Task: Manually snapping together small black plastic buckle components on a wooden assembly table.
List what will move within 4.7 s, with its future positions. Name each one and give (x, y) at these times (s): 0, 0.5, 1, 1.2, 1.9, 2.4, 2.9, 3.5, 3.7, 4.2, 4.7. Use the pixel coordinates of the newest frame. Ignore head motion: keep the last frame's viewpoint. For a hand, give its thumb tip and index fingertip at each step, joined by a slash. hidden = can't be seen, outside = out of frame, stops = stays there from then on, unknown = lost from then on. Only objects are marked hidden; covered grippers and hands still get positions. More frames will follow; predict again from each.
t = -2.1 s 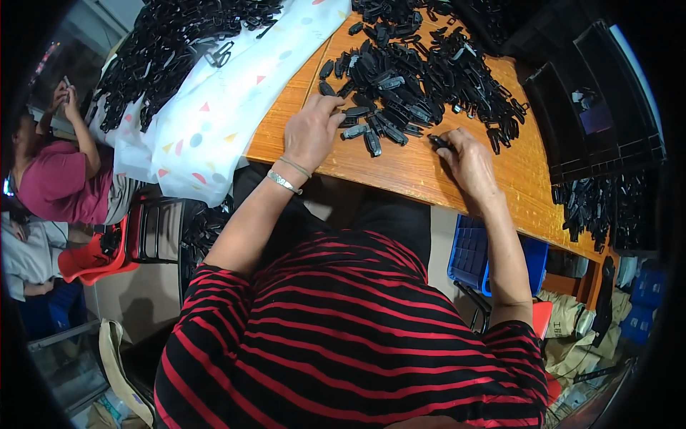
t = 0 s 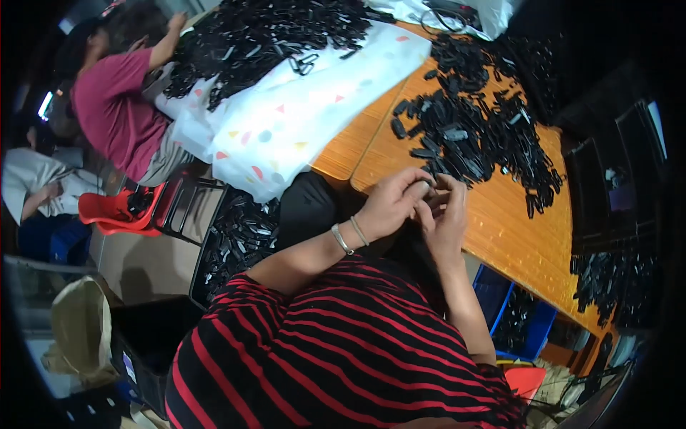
black plastic buckle body: hidden (421, 174) (421, 174) (424, 178) (432, 191) (431, 192) (435, 190) (451, 184) (449, 186) hidden hidden
black plastic buckle frame: hidden hidden hidden hidden (500, 196) (487, 199) (490, 200) (456, 191) (452, 194) hidden hidden
left hand: (424, 184)/(431, 183) (326, 191)/(324, 203) (366, 187)/(376, 178) (409, 179)/(425, 172) (419, 186)/(433, 183) (426, 186)/(431, 183) (423, 189)/(436, 178) (444, 187)/(449, 175) (442, 192)/(449, 175) (425, 202)/(425, 213) (437, 199)/(438, 192)
right hand: (418, 194)/(432, 175) (380, 230)/(389, 201) (491, 208)/(496, 205) (519, 200)/(525, 197) (506, 202)/(507, 195) (492, 199)/(490, 192) (498, 209)/(497, 195) (452, 200)/(460, 187) (447, 202)/(455, 190) (405, 222)/(427, 198) (496, 187)/(504, 181)

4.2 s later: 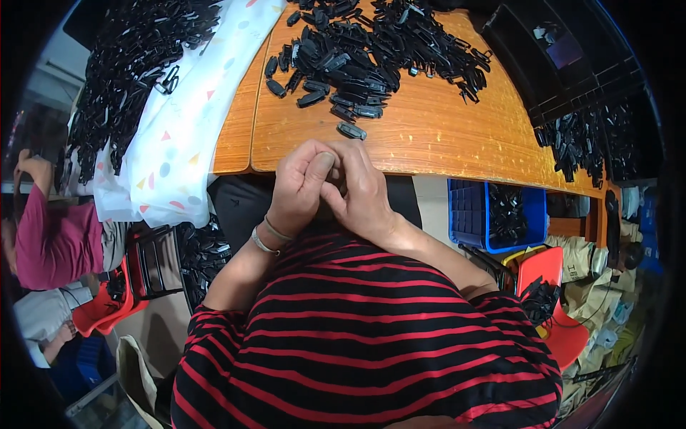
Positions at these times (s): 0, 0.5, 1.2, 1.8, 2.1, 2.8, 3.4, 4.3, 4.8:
black plastic buckle body: (352, 131) (348, 133) (345, 130) (337, 120) (345, 114) (354, 111) hidden hidden hidden
black plastic buckle frame: hidden hidden (407, 102) (403, 104) (403, 99) (368, 116) hidden hidden hidden
black plastic buckle frame: hidden hidden hidden hidden hidden (425, 115) (425, 115) (419, 119) (394, 131)
left hand: (328, 152)/(335, 162) (348, 138)/(346, 131) (343, 138)/(334, 133) (341, 128)/(338, 111) (348, 117)/(349, 106) (354, 120)/(356, 103) (325, 152)/(334, 162) (333, 123)/(337, 109) (332, 123)/(331, 110)
right hand: (322, 181)/(328, 146) (412, 94)/(418, 83) (412, 98)/(422, 101) (412, 108)/(411, 99) (408, 107)/(414, 101) (369, 125)/(372, 111) (316, 177)/(326, 143) (431, 126)/(420, 113) (403, 137)/(404, 124)

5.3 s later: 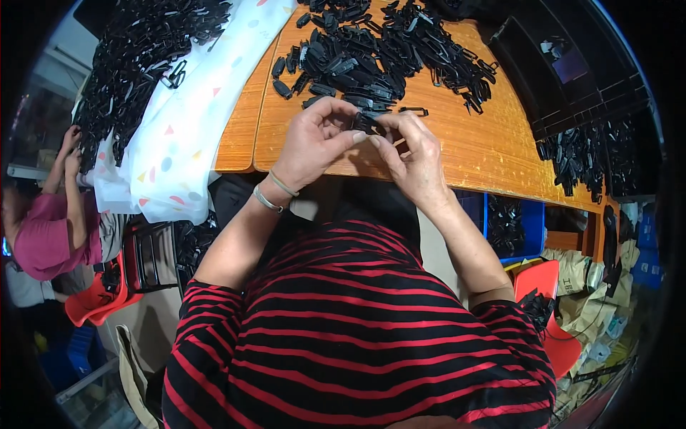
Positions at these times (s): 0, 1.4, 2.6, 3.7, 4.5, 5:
black plastic buckle frame: (375, 128) hidden (366, 156) hidden hidden hidden
black plastic buckle body: (361, 122) hidden (364, 153) hidden hidden hidden
black plastic buckle frame: (414, 112) (414, 112) (414, 112) (411, 136) (404, 146) (384, 122)
black plastic buckle body: hidden (346, 109) (346, 109) (358, 112) (355, 124) (368, 120)
left hand: (358, 136)/(357, 117) (356, 145)/(363, 150) (374, 158)/(371, 152) (350, 115)/(349, 106) (352, 130)/(345, 120) (365, 125)/(366, 114)
right hand: (376, 139)/(380, 122) (349, 168)/(359, 135) (350, 167)/(355, 138) (416, 138)/(419, 133) (410, 156)/(416, 144) (382, 133)/(388, 120)

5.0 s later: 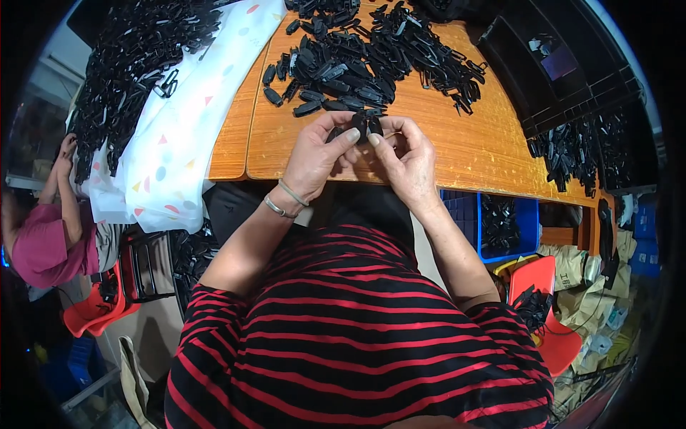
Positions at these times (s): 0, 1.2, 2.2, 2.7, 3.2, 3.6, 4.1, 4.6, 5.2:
black plastic buckle frame: (374, 127) (340, 162) hidden hidden hidden hidden hidden hidden hidden
black plastic buckle body: (359, 125) (329, 158) hidden hidden hidden hidden hidden hidden hidden
black plastic buckle frame: hidden hidden hidden (402, 126) (411, 109) (377, 127) (377, 133) hidden hidden
left hand: (356, 130)/(357, 119) (321, 139)/(333, 154) (283, 169)/(280, 164) (373, 133)/(365, 127) (363, 130)/(360, 121) (361, 128)/(361, 119) (360, 133)/(363, 119) (350, 140)/(360, 149) (338, 108)/(335, 101)
right hand: (373, 138)/(379, 125) (314, 176)/(327, 141) (409, 109)/(416, 94) (410, 130)/(414, 121) (403, 114)/(404, 95) (378, 138)/(381, 122) (372, 139)/(376, 127) (335, 169)/(356, 147) (415, 146)/(419, 134)

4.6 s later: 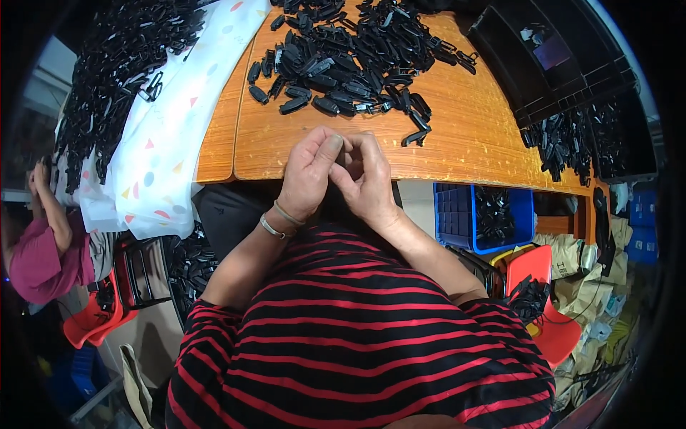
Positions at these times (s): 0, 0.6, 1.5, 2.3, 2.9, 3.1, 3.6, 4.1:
black plastic buckle body: (326, 106) (325, 105) (322, 119) (348, 140) (344, 136) (348, 134) (335, 151) hidden
black plastic buckle frame: (414, 138) (403, 131) (390, 123) (368, 144) (373, 134) (360, 138) hidden hidden
left hand: (338, 137)/(348, 145) (326, 104)/(322, 96) (326, 122)/(317, 112) (345, 137)/(350, 130) (343, 138)/(343, 127) (345, 141)/(346, 126) (341, 156)/(345, 143) (259, 172)/(268, 189)
right hand: (324, 166)/(345, 143) (406, 139)/(409, 127) (391, 135)/(402, 123) (380, 145)/(376, 139) (371, 145)/(374, 132) (360, 147)/(365, 132) (343, 168)/(355, 149) (298, 203)/(302, 178)

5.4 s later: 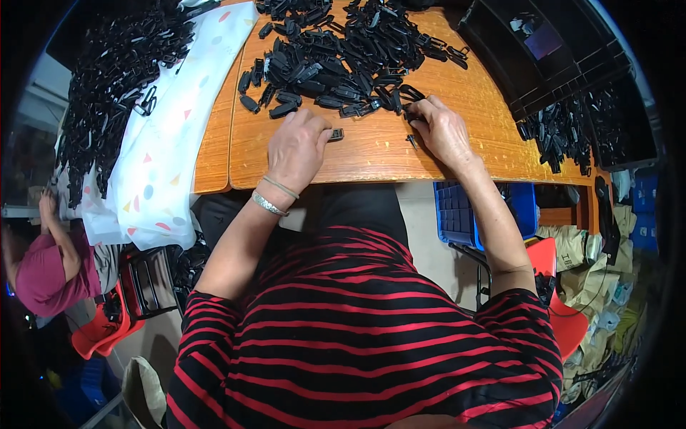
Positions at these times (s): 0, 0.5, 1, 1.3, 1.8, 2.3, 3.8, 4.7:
black plastic buckle body: (333, 135) (335, 132) (343, 129) (345, 127) (339, 133) hidden hidden hidden
black plastic buckle frame: (414, 115) (419, 110) (418, 114) (366, 129) (349, 138) hidden hidden hidden
black plastic buckle body: hidden hidden hidden hidden (326, 103) (326, 103) (324, 113) (325, 120)
black plastic buckle frame: hidden hidden hidden hidden hidden hidden (351, 115) (340, 126)
left hand: (328, 133)/(325, 126) (332, 138)/(332, 125) (344, 132)/(344, 121) (344, 133)/(344, 118) (338, 140)/(339, 124) (339, 148)/(344, 152) (337, 118)/(333, 105) (326, 128)/(325, 112)
right hand: (418, 121)/(417, 110) (428, 117)/(427, 107) (420, 121)/(423, 110) (369, 138)/(374, 123) (350, 147)/(356, 136) (333, 169)/(344, 144) (352, 127)/(350, 108) (341, 136)/(343, 123)

